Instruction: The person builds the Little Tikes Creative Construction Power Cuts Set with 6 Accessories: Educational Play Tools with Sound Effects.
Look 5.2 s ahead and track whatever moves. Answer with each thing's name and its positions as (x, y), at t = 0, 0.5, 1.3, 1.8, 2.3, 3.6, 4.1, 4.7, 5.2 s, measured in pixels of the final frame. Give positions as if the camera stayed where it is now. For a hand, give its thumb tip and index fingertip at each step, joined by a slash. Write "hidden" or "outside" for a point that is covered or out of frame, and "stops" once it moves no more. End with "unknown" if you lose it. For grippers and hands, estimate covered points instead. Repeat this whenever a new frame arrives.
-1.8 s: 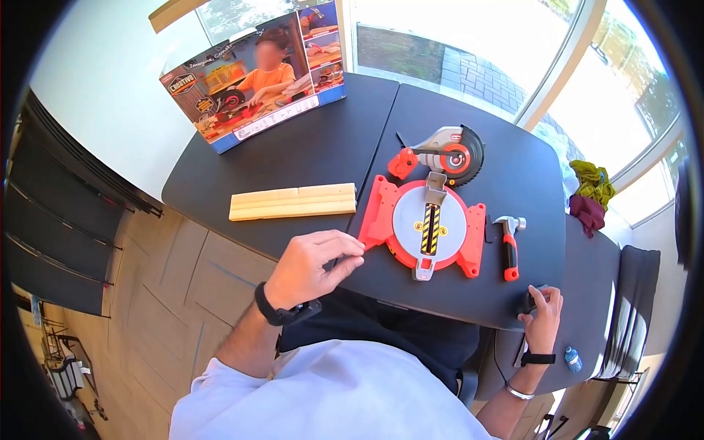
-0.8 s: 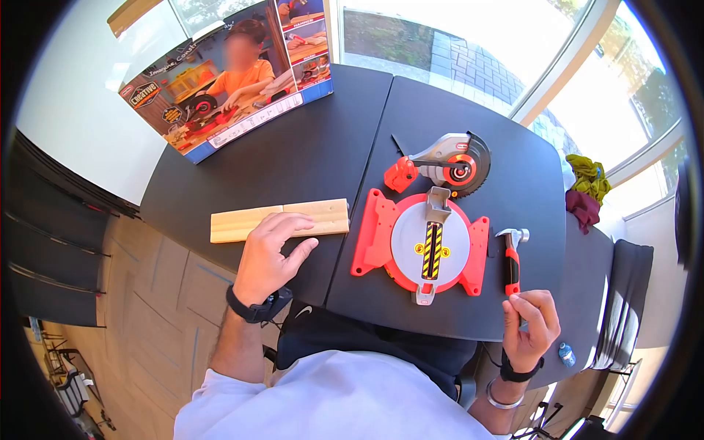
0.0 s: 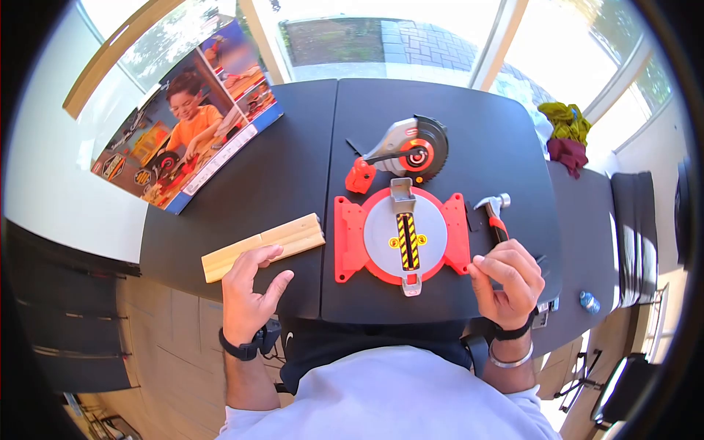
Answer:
small black plastic fence piece: (354, 147) (354, 147) (354, 147) (354, 147) (354, 147) (346, 141) (337, 137) (362, 218) (353, 244)
left hand: (291, 271)/(277, 248) (329, 288)/(320, 257) (394, 211)/(400, 189) (396, 203)/(392, 198) (384, 210)/(376, 199) (341, 143)/(357, 130) (329, 138)/(335, 127) (352, 220)/(349, 209) (341, 241)/(339, 238)
right hand: (468, 259)/(479, 256) (470, 268)/(486, 260) (474, 280)/(490, 261) (405, 290)/(443, 237) (426, 281)/(444, 234) (438, 274)/(443, 234) (437, 275)/(442, 235) (438, 275)/(443, 234) (437, 276)/(449, 256)

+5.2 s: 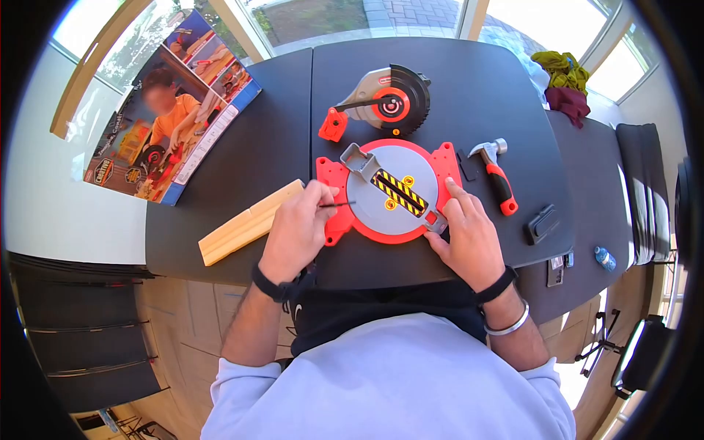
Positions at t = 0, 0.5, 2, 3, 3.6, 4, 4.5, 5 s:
small black plastic fence piece: (338, 205) (350, 224) (355, 179) (355, 184) (342, 183) stops
small black plastic fence piece: (466, 165) (466, 165) (466, 165) (466, 165) (466, 165) (462, 166) (458, 161) (424, 177)
left hand: (324, 202)/(320, 199) (332, 226)/(335, 212) (336, 179)/(340, 171) (335, 189)/(337, 187) (340, 246)/(328, 215) stops
right hand: (434, 231)/(444, 208) (399, 247)/(434, 221) (444, 218)/(456, 208) (445, 209)/(458, 208) (475, 175)/(481, 169) (464, 175)/(470, 168) (469, 164)/(464, 156) (442, 176)/(438, 169)

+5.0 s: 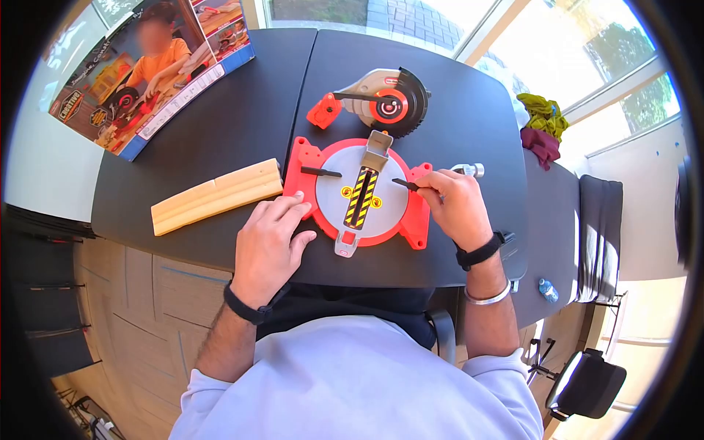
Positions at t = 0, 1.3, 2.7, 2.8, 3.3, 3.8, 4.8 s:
toy saw head with black blade guard: (384, 101) (384, 101) (425, 199) (420, 199) (409, 167) (371, 117) (368, 129)
left hand: (309, 232)/(306, 205) (324, 159)/(315, 125) (370, 174)/(386, 155) (370, 177)/(387, 155) (408, 158)/(420, 133) (385, 104)/(393, 103) (391, 131)/(393, 124)
right hand: (424, 187)/(422, 179) (416, 198)/(416, 189) (479, 222)/(500, 207) (477, 228)/(503, 220) (483, 232)/(529, 216) (456, 132)/(480, 124) (435, 166)/(451, 127)

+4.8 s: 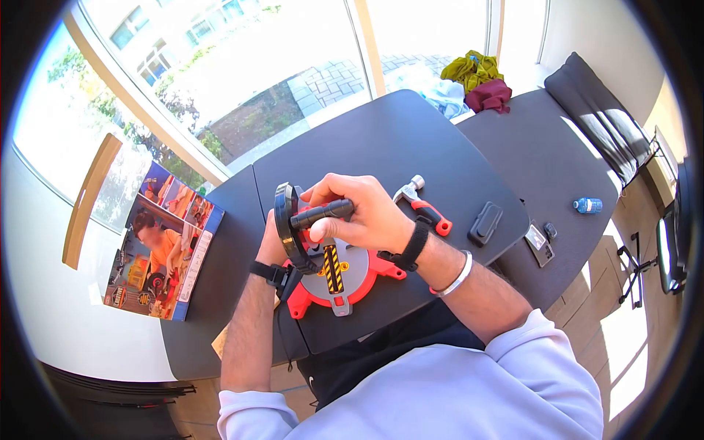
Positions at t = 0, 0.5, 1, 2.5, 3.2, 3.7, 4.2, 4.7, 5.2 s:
toy saw head with black blade guard: (294, 228) (293, 232) (294, 232) (309, 243) (312, 245) (312, 247) (317, 248) (318, 240) (298, 258)
left hand: (318, 213)/(319, 206) (309, 212)/(317, 207) (308, 213)/(316, 207) (325, 229)/(320, 215) (319, 229)/(316, 215) (316, 224)/(318, 212) (323, 230)/(316, 215) (311, 298)/(289, 257) (316, 301)/(277, 262)
right hand: (306, 236)/(314, 199) (299, 230)/(315, 208) (305, 230)/(321, 211) (317, 257)/(327, 223) (319, 263)/(329, 228) (320, 269)/(331, 229) (327, 266)/(333, 232) (351, 264)/(373, 205) (299, 274)/(311, 242)

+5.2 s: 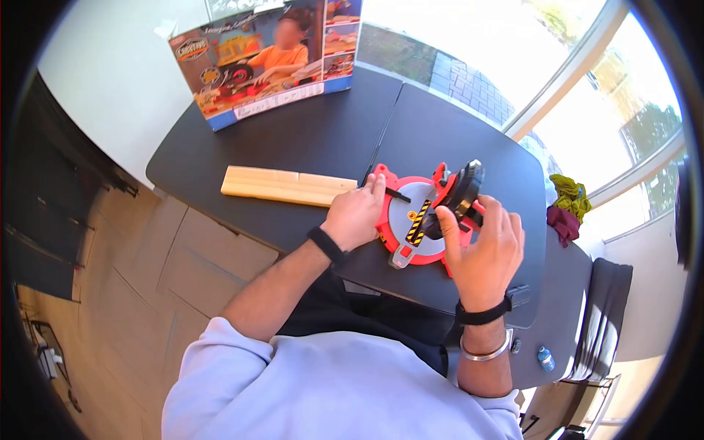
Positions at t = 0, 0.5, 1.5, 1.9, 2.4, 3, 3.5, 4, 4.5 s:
toy saw head with black blade guard: (456, 197) (448, 202) (441, 219) (438, 220) (437, 222) (438, 220) (441, 215) (441, 218) (453, 203)
left hand: (372, 231)/(376, 171) (362, 215)/(370, 174) stops
right hand: (443, 207)/(479, 198) (490, 195)/(492, 223) (475, 238)/(473, 244) (473, 243)/(473, 244) (461, 253)/(463, 246) (467, 248)/(467, 242) (487, 238)/(483, 241) (470, 249)/(475, 240) (478, 218)/(490, 209)

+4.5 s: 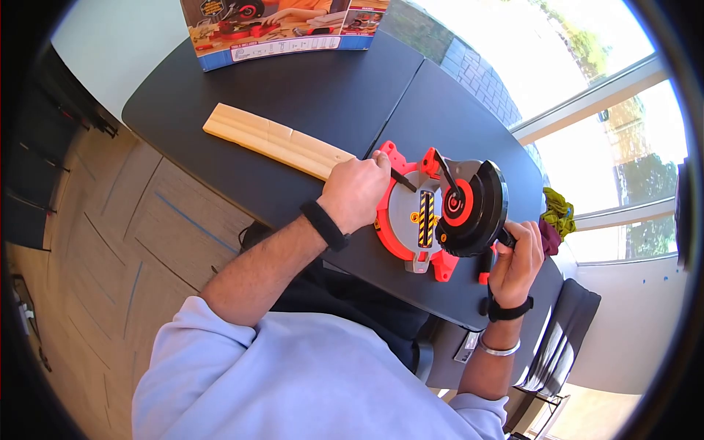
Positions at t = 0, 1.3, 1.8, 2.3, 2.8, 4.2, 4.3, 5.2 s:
toy saw head with black blade guard: (469, 206) (479, 206) (479, 206) (479, 206) (479, 206) (469, 223) stops
toy wooden plank: (284, 141) (284, 141) (270, 136) (322, 214) (406, 211) (422, 218) (422, 217) (420, 229)
left hand: (363, 194)/(375, 152) (317, 170)/(323, 120) (243, 147)/(257, 99) (283, 208)/(324, 162) (391, 222)/(411, 181) (406, 228)/(421, 193) (406, 229)/(422, 193) (406, 239)/(421, 205)
right hand: (493, 230)/(505, 223) (502, 420)/(521, 407) (506, 436)/(503, 418) (413, 319)/(447, 282) (490, 275)/(508, 271) (498, 249)/(489, 268) stops

